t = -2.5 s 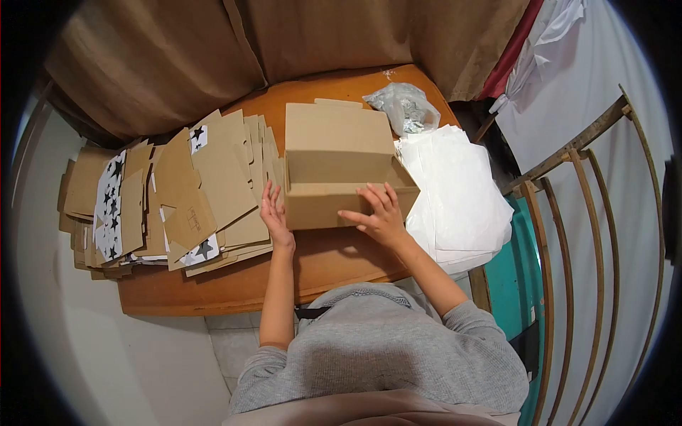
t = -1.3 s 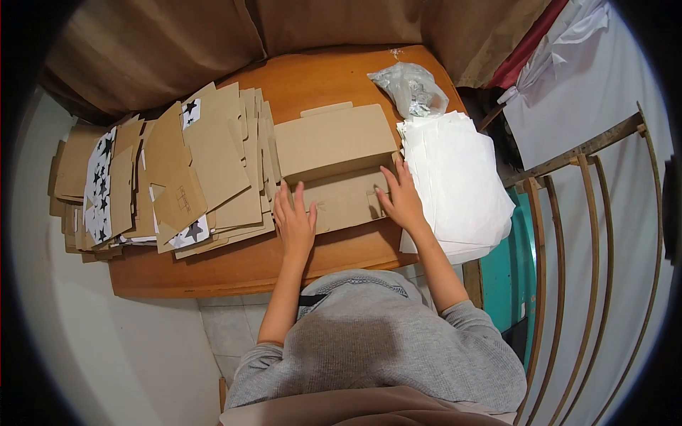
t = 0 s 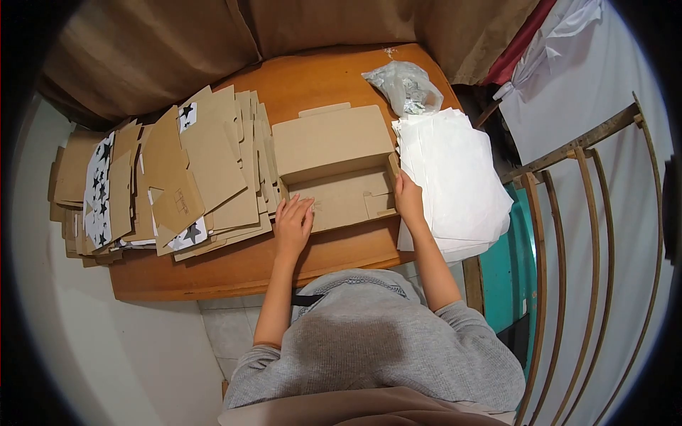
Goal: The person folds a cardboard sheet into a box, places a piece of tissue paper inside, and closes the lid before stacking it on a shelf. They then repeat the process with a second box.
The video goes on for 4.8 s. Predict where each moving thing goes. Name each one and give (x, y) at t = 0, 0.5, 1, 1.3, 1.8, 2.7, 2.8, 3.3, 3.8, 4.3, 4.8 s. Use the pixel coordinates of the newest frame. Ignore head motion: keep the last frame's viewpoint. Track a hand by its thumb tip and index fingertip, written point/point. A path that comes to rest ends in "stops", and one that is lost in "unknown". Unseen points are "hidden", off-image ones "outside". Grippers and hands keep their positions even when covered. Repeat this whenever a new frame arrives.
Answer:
white tissue paper sheet: (452, 181) (452, 181) (452, 181) (452, 181) (452, 181) (458, 173) (459, 169) (462, 177) (426, 170) (340, 168) (341, 179)
left hand: (311, 210)/(312, 199) (309, 210)/(311, 204) (325, 232)/(327, 225) (351, 254)/(354, 249) (426, 261)/(434, 252) (458, 218)/(468, 210) (462, 216)/(474, 208) (459, 172)/(455, 171) (406, 196)/(401, 189) (305, 175)/(292, 168) (310, 186)/(286, 163)
right hand: (398, 175)/(397, 170) (398, 175)/(398, 167) (379, 221)/(382, 217) (399, 250)/(402, 246) (451, 270)/(456, 267) (487, 225)/(495, 210) (489, 224)/(493, 210) (525, 194)/(523, 183) (485, 172)/(480, 163) (377, 157)/(390, 137) (370, 168)/(381, 144)

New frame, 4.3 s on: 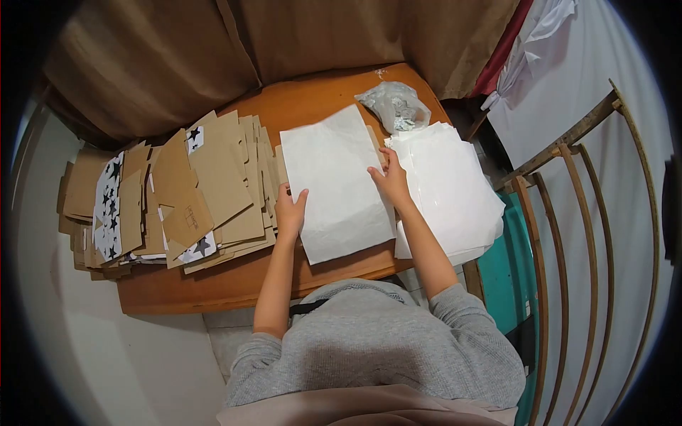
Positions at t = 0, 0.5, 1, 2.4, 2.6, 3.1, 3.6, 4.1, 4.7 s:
left hand: (305, 191)/(294, 185) (311, 201)/(288, 180) (329, 211)/(327, 200) (314, 188)/(302, 176) (303, 183)/(292, 175) (293, 173)/(290, 175) (326, 184)/(320, 158) (325, 180)/(327, 159) (328, 179)/(328, 162)
right hand: (370, 171)/(381, 153) (364, 182)/(372, 160) (345, 202)/(349, 184) (355, 166)/(360, 153) (370, 159)/(382, 152) (365, 153)/(374, 148) (340, 181)/(337, 155) (341, 174)/(338, 155) (347, 170)/(345, 155)

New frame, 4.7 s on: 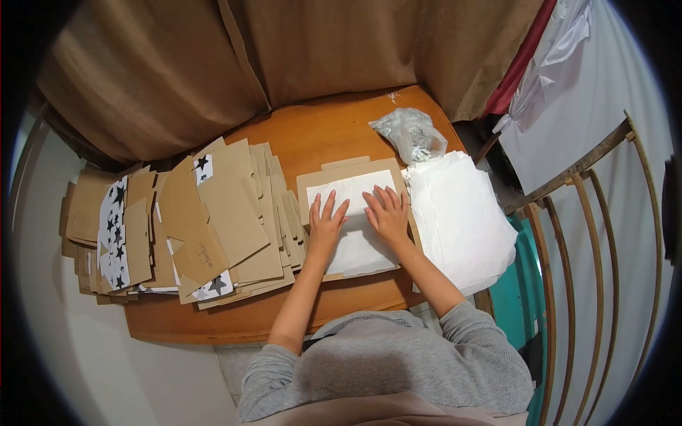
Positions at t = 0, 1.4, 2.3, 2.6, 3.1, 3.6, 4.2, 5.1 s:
plain brown cardboard box: (357, 219) (357, 219) (357, 219) (357, 219) (357, 219) (360, 226) (356, 221) (361, 237)
small silica gel packet: hidden hidden hidden (420, 153) (420, 160) (364, 244) (364, 244) hidden
left hand: (347, 218)/(349, 201) (345, 220)/(346, 206) (375, 191)/(373, 181) (365, 191)/(364, 182) (353, 203)/(353, 195) (323, 212)/(323, 205) (304, 206)/(290, 190) (352, 268)/(351, 250)
right hand: (368, 209)/(365, 194) (363, 216)/(361, 203) (422, 158)/(421, 149) (422, 159)/(422, 150) (420, 159)/(421, 155) (406, 184)/(403, 174) (405, 161)/(405, 158) (393, 253)/(410, 228)

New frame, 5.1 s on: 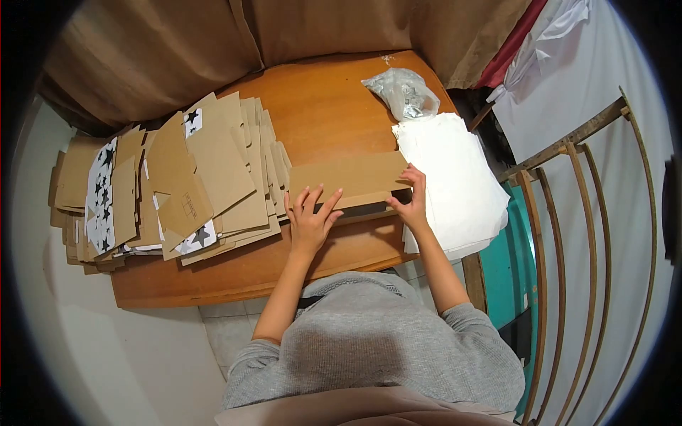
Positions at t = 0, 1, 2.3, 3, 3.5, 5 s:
plain brown cardboard box: (350, 186) (351, 191) (344, 178) (335, 189) (333, 181) (125, 365)
left hand: (340, 213)/(339, 193) (333, 220)/(336, 205) (302, 200)/(318, 185) (319, 205)/(305, 194) (315, 208)/(295, 189) outside
right hand: (383, 198)/(401, 174) (389, 210)/(391, 194) (391, 166)/(395, 163) (365, 194)/(363, 181) (359, 200)/(367, 171) (167, 404)/(127, 361)

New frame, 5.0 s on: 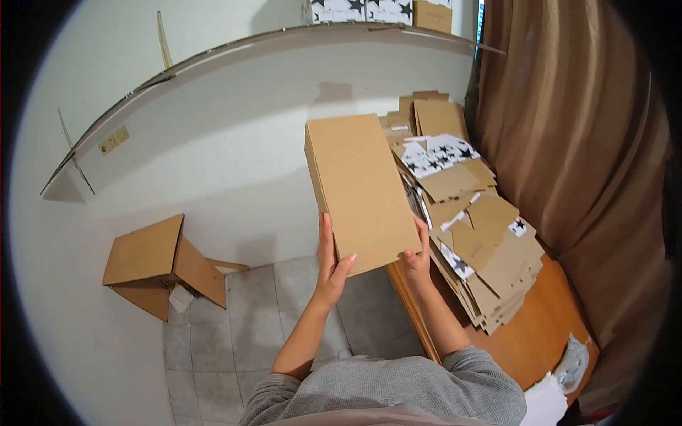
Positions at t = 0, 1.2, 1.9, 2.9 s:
plain brown cardboard box: (360, 192) outside outside outside
left hand: (352, 256)/(326, 215) outside outside outside
right hand: (407, 252)/(410, 211) outside outside outside

